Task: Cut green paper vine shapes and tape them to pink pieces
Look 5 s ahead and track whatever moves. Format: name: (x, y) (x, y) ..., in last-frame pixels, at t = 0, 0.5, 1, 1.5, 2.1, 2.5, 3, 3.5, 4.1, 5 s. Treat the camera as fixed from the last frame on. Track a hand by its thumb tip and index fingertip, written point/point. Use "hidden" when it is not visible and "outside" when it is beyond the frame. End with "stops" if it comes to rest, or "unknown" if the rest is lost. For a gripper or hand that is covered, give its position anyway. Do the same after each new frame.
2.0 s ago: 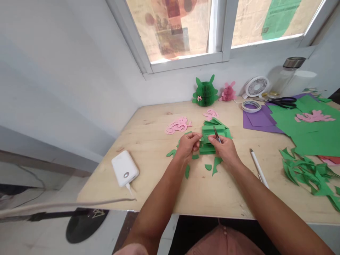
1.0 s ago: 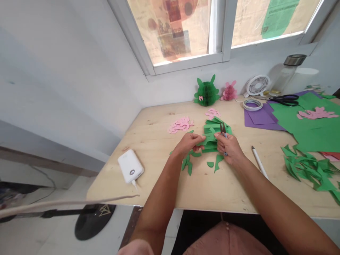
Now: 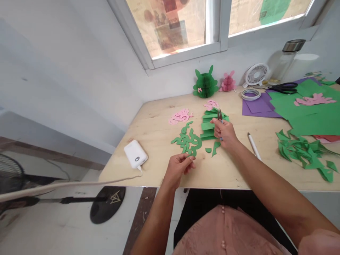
blue thread snips: (220, 119) (232, 111) (254, 127) (277, 137) (320, 150) (315, 154) (299, 155) (298, 154) (299, 154) (304, 156)
long pointed green paper scrap: (216, 147) (216, 147) (216, 147) (216, 147) (223, 143) (269, 144) hidden hidden hidden hidden
triangular green paper scrap: hidden (228, 145) (228, 145) (228, 145) (230, 145) (236, 143) (244, 140) (244, 140) (244, 140) hidden
left hand: (195, 157)/(195, 161) (184, 157)/(184, 162) (176, 154)/(177, 154) (213, 156)/(210, 152) (216, 145)/(218, 147) (261, 140)/(262, 137) (213, 129)/(214, 130) (215, 132)/(218, 134) (237, 141)/(241, 141) (274, 144)/(275, 146)
right hand: (212, 117)/(214, 122) (222, 107)/(223, 111) (241, 129)/(242, 131) (261, 136)/(261, 140) (298, 142)/(295, 146) (297, 147)/(293, 151) (283, 149)/(282, 152) (282, 150)/(280, 151) (282, 150)/(280, 152) (285, 150)/(284, 151)

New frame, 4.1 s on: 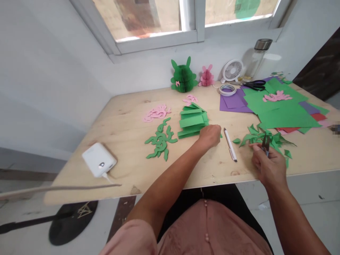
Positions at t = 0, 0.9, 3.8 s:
left hand: (214, 137)/(219, 137) (246, 139)/(247, 140) (160, 164)/(155, 153)

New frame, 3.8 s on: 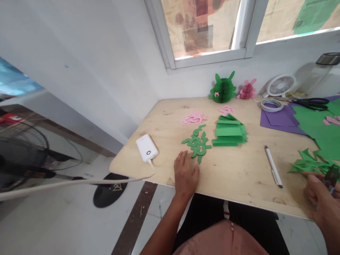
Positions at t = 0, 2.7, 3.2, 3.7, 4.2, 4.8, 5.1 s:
blue thread snips: (331, 181) hidden hidden hidden (317, 182) stops
pile of green paper vine cutouts: (197, 144) (203, 141) (202, 133) (202, 124) stops
left hand: (195, 165)/(192, 154) (206, 124)/(203, 117) (210, 154)/(210, 139) (204, 138)/(206, 130) (200, 136)/(203, 134) (209, 138)/(212, 139) (210, 140)/(213, 140)

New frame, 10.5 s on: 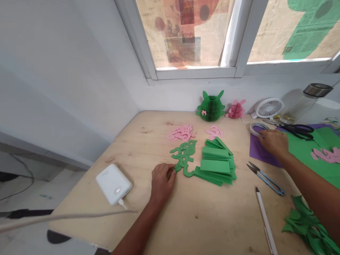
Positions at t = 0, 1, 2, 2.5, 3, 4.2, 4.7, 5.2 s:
white tape roll: (259, 129) (251, 201) outside outside outside outside outside outside
curved green paper vine cutout: hidden hidden (176, 151) (177, 170) (200, 199) (207, 199) (207, 199) (208, 196)
left hand: (173, 172)/(175, 169) (171, 171)/(173, 167) (171, 154)/(171, 154) (172, 176)/(172, 178) (186, 205)/(188, 206) (218, 239)/(218, 232) (213, 231)/(217, 224) (207, 206)/(208, 196)
right hand: (259, 136)/(260, 135) (268, 213)/(261, 210) outside outside outside outside outside outside

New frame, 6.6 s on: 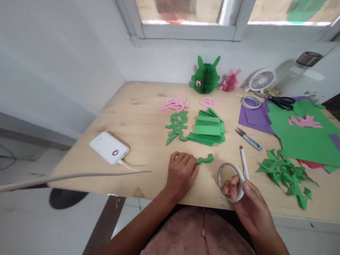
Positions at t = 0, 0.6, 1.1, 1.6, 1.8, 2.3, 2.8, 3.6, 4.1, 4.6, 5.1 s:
left hand: (197, 165)/(197, 167) (200, 166)/(202, 162) (201, 163)/(200, 162) (202, 164)/(201, 162) (204, 164)/(203, 162) (200, 160)/(200, 163) (200, 163)/(205, 152) (201, 163)/(202, 158) (201, 163)/(202, 157) (204, 165)/(207, 161) (221, 178)/(225, 175)
right hand: (244, 183)/(233, 183) (246, 183)/(235, 182) (244, 184)/(233, 183) (243, 184)/(232, 184) (243, 184)/(233, 184) (242, 183)/(231, 182) (240, 183)/(230, 183) (239, 183)/(229, 183) (238, 183)/(228, 184) (239, 178)/(226, 180) (233, 178)/(221, 179)

